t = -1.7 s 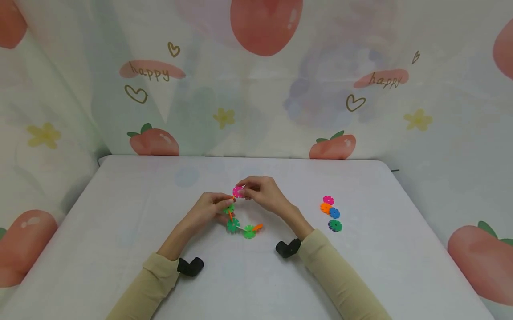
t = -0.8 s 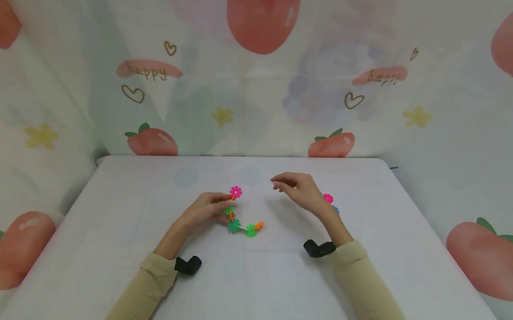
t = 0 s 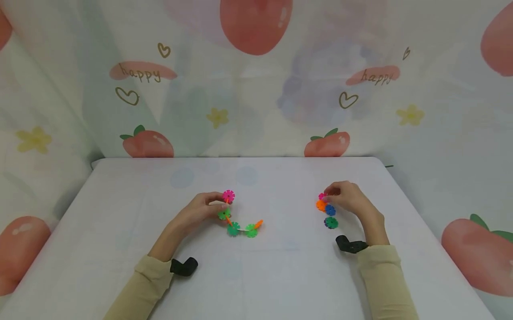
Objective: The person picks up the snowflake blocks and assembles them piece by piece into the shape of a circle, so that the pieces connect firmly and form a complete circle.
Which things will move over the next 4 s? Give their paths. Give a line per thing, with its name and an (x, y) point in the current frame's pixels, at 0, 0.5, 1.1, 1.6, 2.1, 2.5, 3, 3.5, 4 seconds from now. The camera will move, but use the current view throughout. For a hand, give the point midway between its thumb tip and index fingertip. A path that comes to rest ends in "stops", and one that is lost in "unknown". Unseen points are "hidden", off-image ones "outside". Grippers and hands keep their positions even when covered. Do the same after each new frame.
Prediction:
orange snowflake block: (321, 205) (318, 204) (297, 195) (253, 192) (237, 194) (237, 194) (236, 195) (231, 197) (229, 198)
right hand: (332, 196) (330, 204) (310, 194) (265, 192) (249, 195) (247, 195) (256, 189) (290, 196) (326, 203)

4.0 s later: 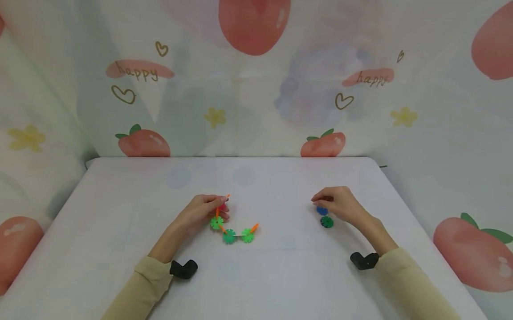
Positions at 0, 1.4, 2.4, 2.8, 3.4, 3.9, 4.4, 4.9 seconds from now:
blue snowflake block: (321, 210) (294, 204) (242, 195) (236, 195) (229, 189) (226, 194) stops
right hand: (322, 202) (303, 203) (251, 194) (244, 194) (253, 185) (297, 188) (325, 192) (332, 204)

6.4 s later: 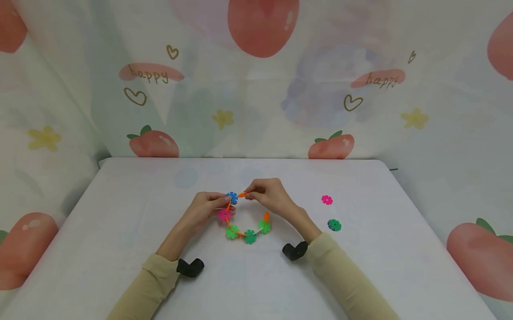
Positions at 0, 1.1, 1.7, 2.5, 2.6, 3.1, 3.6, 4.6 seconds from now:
orange snowflake block: (243, 195) (236, 197) (233, 195) stops
pink snowflake block: (327, 200) (327, 200) (323, 200) (318, 199) (313, 199) (285, 193) (260, 190) (242, 193)
right hand: (255, 196) (273, 191) (321, 191) (327, 198) (323, 197) (294, 193) (269, 190) (251, 192)

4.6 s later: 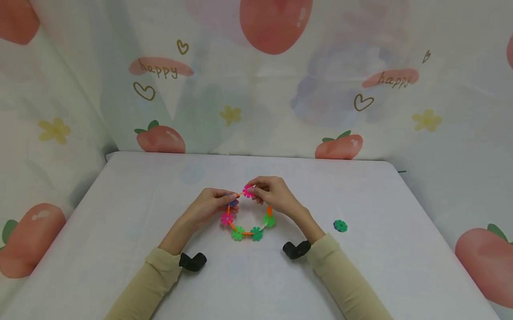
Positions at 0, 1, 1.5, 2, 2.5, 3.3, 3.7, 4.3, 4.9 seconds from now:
orange snowflake block: (229, 211) (230, 211) (230, 218) (230, 220) stops
blue snowflake block: (233, 204) (232, 203) (226, 210) (226, 213) stops
orange snowflake block: (237, 196) (233, 195) (231, 203) stops
pink snowflake block: (249, 191) (237, 188) (236, 195) (235, 197) stops
dark green snowflake block: (341, 226) (341, 226) (341, 226) (341, 225) (333, 220) (284, 202) (264, 197) (246, 196) (244, 197)
right hand: (257, 191) (291, 196) (330, 210) (351, 226) (342, 218) (292, 200) (273, 196) (258, 196) (255, 198)

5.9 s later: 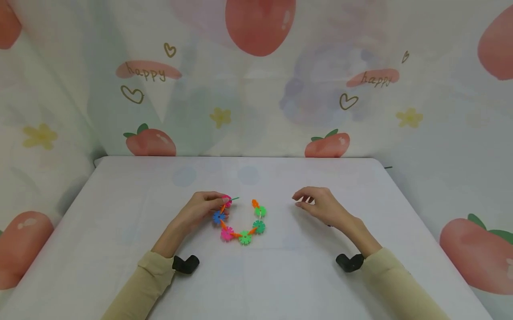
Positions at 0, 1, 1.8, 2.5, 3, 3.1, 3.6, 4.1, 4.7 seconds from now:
purple snowflake block: (327, 220) (324, 220) (268, 200) (242, 197) (239, 199) (239, 199) (238, 199) stops
right hand: (304, 202) (334, 221) (279, 198) (254, 196) (249, 196) (249, 196) (248, 196) (247, 193) (257, 207)

